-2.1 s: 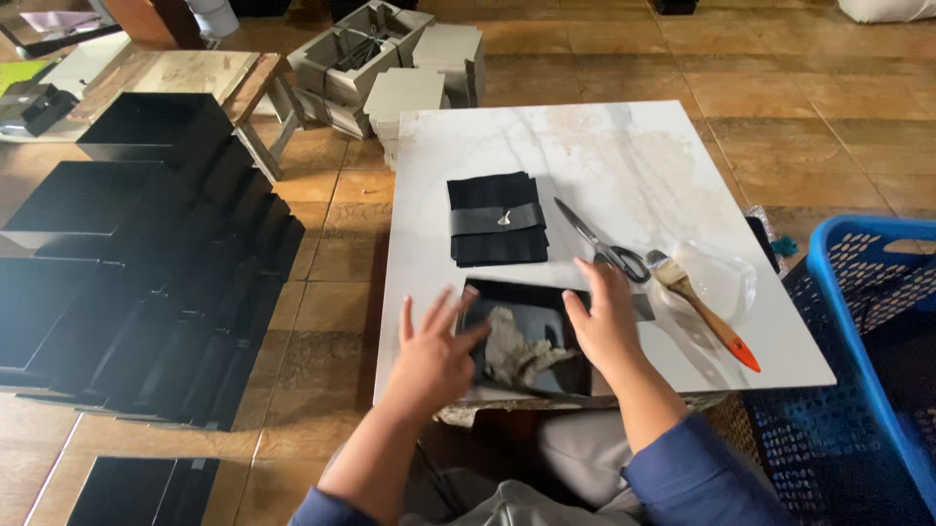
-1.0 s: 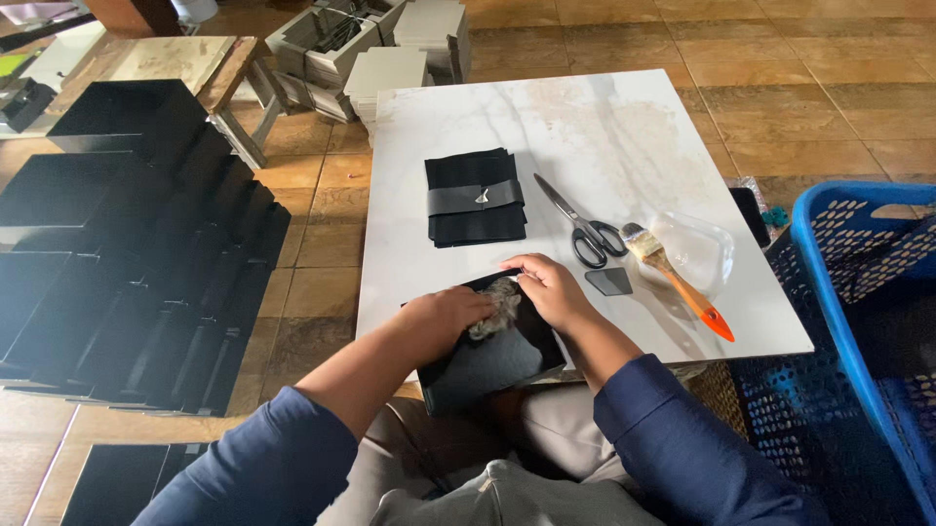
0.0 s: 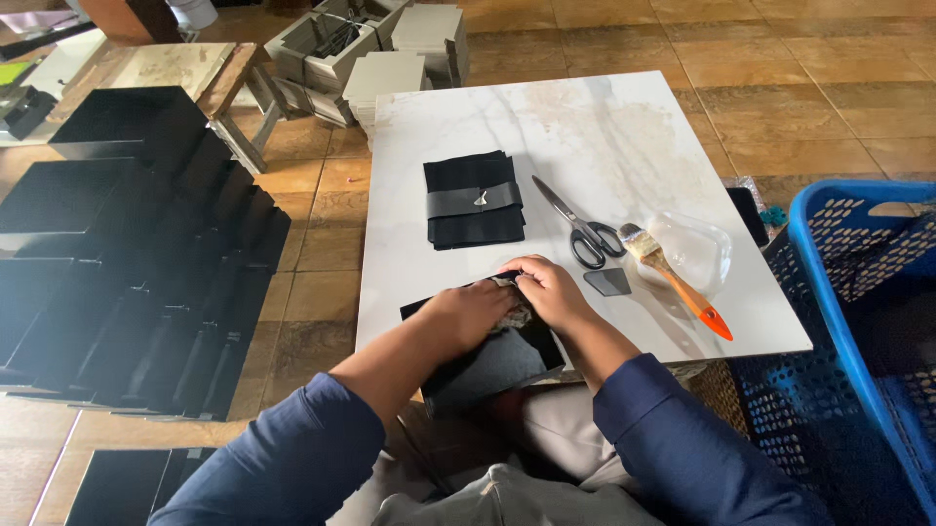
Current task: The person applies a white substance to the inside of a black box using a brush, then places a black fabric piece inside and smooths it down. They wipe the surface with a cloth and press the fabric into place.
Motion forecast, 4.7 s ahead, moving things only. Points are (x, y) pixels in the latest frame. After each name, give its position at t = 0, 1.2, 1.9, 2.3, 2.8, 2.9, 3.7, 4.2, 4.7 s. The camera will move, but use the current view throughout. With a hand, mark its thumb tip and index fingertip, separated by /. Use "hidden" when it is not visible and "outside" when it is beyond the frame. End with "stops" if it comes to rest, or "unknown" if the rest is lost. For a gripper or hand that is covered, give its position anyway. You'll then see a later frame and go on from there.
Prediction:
crumpled stained rag: (512, 308) (522, 317) (473, 355) (549, 380) (514, 310) (513, 313) (492, 373) (518, 326) (477, 324)
left hand: (501, 317)/(509, 303) (503, 321)/(500, 315) (459, 371)/(445, 378) (562, 395)/(516, 395) (498, 324)/(495, 305) (494, 326)/(495, 314) (484, 384)/(478, 380) (502, 339)/(513, 334) (448, 362)/(456, 346)

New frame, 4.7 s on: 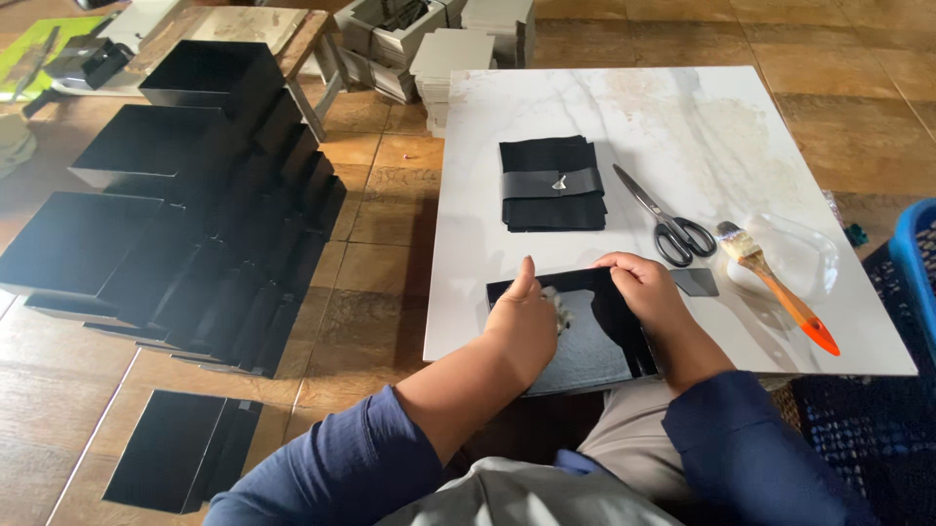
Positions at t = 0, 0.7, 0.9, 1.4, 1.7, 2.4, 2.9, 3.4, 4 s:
open black box: (572, 330) (562, 326) (558, 328) (553, 329) (551, 326) (554, 326) (559, 322) (545, 332) (553, 314)
crumpled stained rag: (557, 310) (563, 364) (566, 363) (570, 369) (630, 375) (517, 334) (578, 321) (592, 206) (597, 224)
small gray scraper card: (695, 282) (695, 282) (695, 282) (695, 282) (695, 282) (695, 282) (695, 282) (695, 282) (672, 331)
left hand: (524, 346)/(531, 331) (548, 362)/(535, 375) (557, 352)/(540, 366) (559, 361)/(540, 374) (630, 361)/(607, 365) (494, 346)/(492, 348) (562, 329)/(571, 300) (482, 294)/(482, 290) (504, 313)/(501, 267)
right hand: (612, 275)/(593, 267) (611, 270)/(590, 263) (611, 272)/(588, 266) (612, 274)/(590, 269) (607, 274)/(586, 268) (613, 276)/(591, 269) (622, 265)/(615, 246) (596, 224)/(610, 222) (660, 387)/(674, 345)

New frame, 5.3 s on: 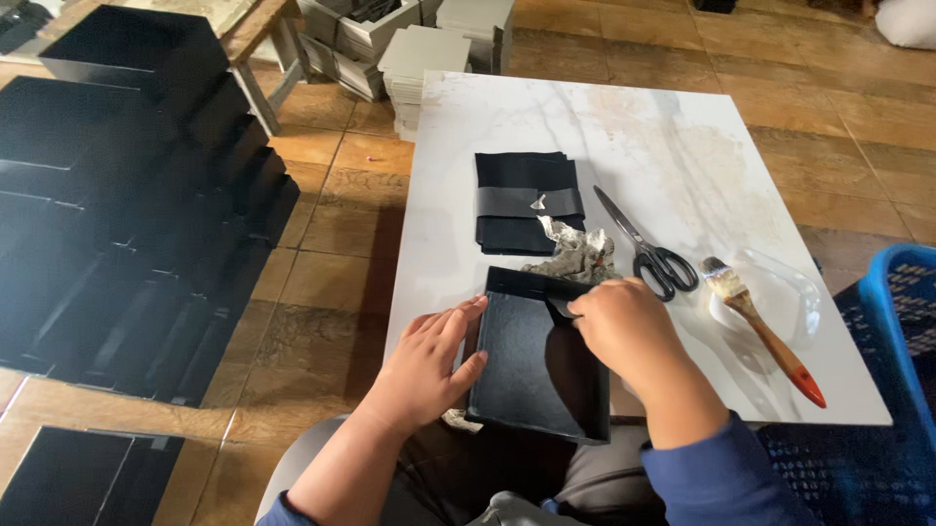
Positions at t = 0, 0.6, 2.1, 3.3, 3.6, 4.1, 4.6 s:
small gray scraper card: (563, 308) (529, 300) hidden hidden (491, 353) (484, 393) (503, 405)
right hand: (580, 319)/(569, 311) (546, 310)/(551, 315) (506, 294)/(512, 299) (493, 391)/(513, 408) (502, 357)/(522, 379) (486, 392)/(501, 404) (511, 396)/(538, 408)

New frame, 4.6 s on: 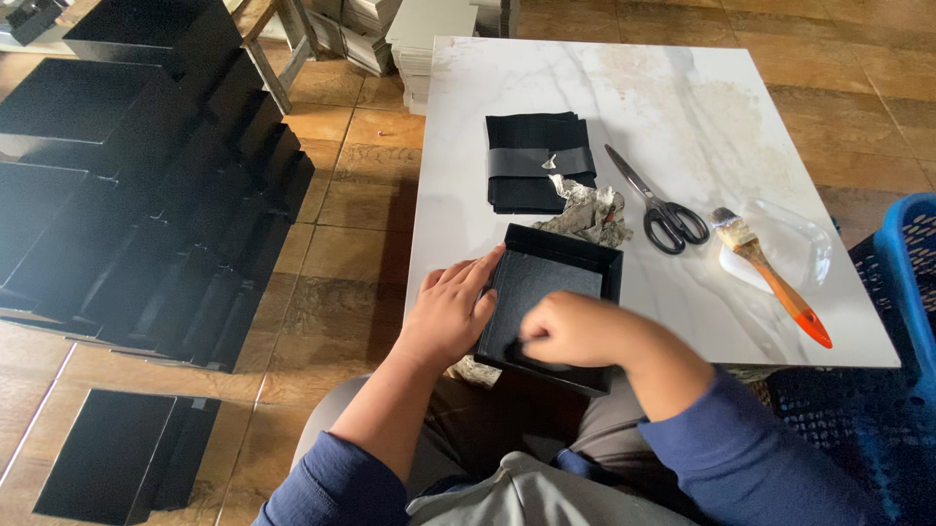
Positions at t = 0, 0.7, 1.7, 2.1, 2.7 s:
small gray scraper card: (518, 351) hidden hidden hidden (589, 280)
right hand: (525, 343)/(552, 352) (523, 275)/(526, 280) (525, 249)/(536, 263) (557, 262)/(568, 281) (612, 299)/(600, 279)

